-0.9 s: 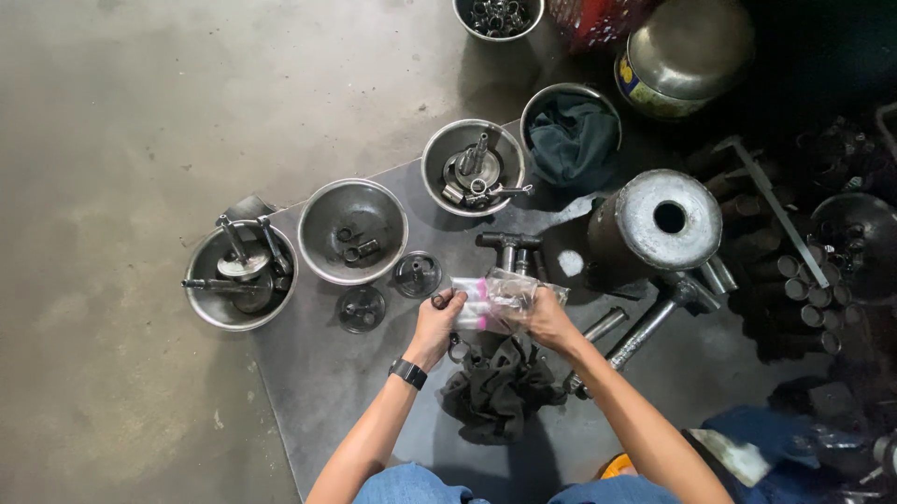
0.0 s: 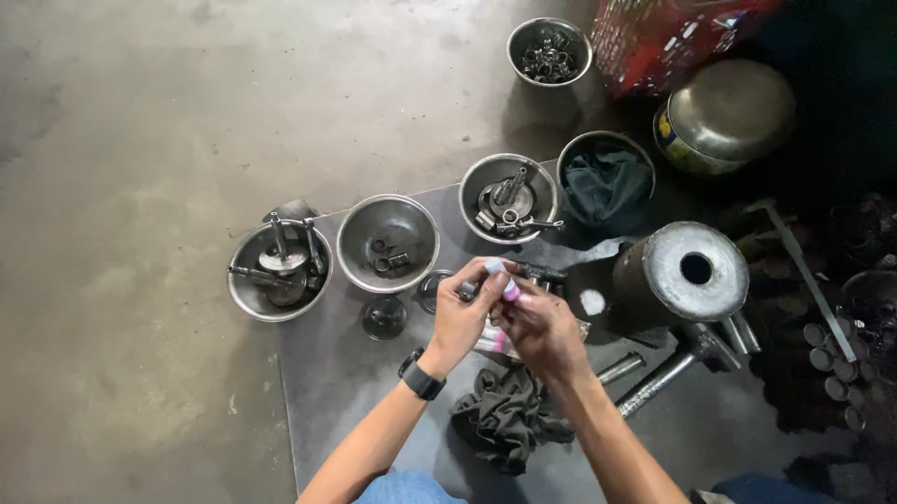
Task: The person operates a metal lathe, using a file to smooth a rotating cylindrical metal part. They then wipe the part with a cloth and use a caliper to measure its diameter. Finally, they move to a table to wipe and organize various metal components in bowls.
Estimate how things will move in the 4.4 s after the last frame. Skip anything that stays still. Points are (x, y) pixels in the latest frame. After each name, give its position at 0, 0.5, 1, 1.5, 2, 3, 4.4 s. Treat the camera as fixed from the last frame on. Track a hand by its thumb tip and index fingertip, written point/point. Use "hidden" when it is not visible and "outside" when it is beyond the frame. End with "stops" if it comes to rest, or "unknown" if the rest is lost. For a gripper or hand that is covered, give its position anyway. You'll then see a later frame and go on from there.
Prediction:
small white plastic tube: (499, 274) (500, 289) (496, 294) (466, 279) (464, 288) (473, 307) (457, 319)
dark metal connecting rod: (467, 293) (476, 311) (479, 318) (464, 317) (492, 317) (496, 328) (487, 321)
shiny steel pin: hidden hidden hidden hidden hidden (515, 308) (539, 300)
pink tube cap: (512, 293) (507, 312) (505, 326) hidden hidden hidden hidden
left hand: (505, 276)/(514, 271) (505, 290)/(515, 287) (503, 289)/(501, 296) (447, 264)/(473, 274) (484, 285)/(498, 279) (489, 304)/(506, 300) (458, 291)/(488, 281)
right hand: (527, 298)/(504, 279) (518, 314)/(495, 291) (502, 325)/(494, 293) (486, 340)/(475, 332) (505, 343)/(483, 344) (524, 325)/(530, 305) (549, 310)/(549, 299)

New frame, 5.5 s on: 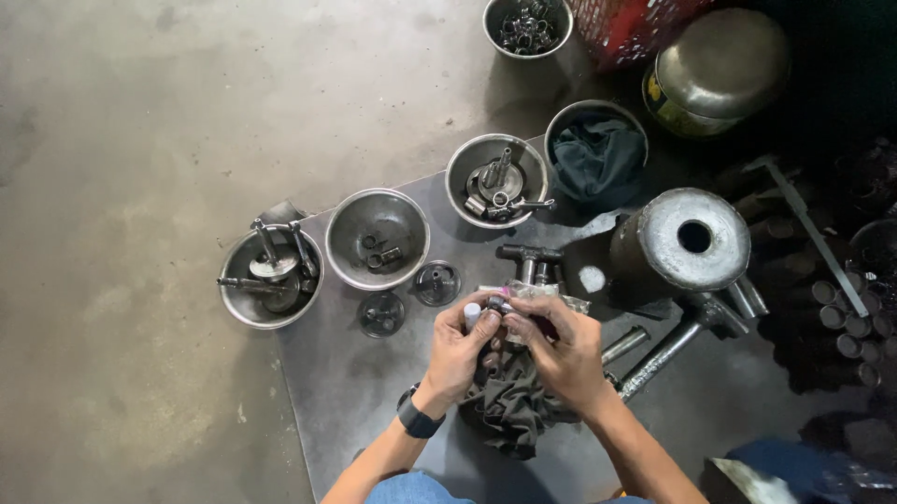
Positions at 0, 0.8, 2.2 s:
small white plastic tube: (472, 315) (499, 346) (501, 314)
shiny steel pin: (500, 305) (529, 325) (493, 277)
left hand: (496, 315)/(505, 301) (511, 343)/(509, 320) (508, 328)/(494, 280)
right hand: (511, 320)/(515, 301) (528, 357)/(507, 312) (504, 309)/(499, 308)

